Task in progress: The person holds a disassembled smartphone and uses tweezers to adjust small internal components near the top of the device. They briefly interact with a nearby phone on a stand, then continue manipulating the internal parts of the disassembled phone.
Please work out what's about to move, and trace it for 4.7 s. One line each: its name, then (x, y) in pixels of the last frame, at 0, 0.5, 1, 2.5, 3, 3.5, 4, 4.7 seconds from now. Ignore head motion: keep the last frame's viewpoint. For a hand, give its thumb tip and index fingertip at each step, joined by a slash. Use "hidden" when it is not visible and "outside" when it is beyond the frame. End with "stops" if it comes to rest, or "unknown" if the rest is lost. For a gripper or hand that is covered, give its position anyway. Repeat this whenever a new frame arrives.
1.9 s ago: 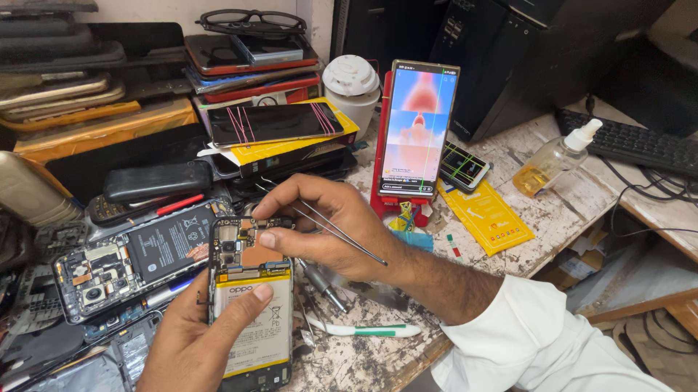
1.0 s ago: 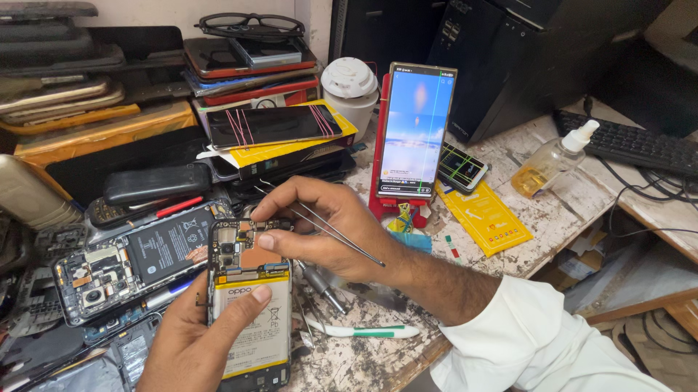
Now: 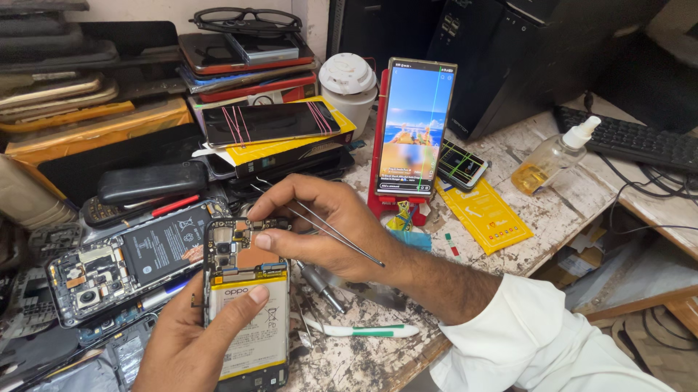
disassembled Oppo phone with yellow-edged battery: (246, 305) (247, 305) (248, 305) (255, 300) (263, 288) (267, 281) (275, 270) (266, 281)
curved metal tweezers: (324, 225) (324, 225) (325, 225) (329, 219) (340, 217) (483, 152) (461, 165) (474, 191)
left hand: (256, 298)/(256, 270) (258, 298)/(257, 268) (257, 298)/(257, 268) (264, 292)/(268, 262) (269, 285)/(273, 259) (273, 271)/(282, 249) (278, 265)/(287, 241) (273, 269)/(281, 247)

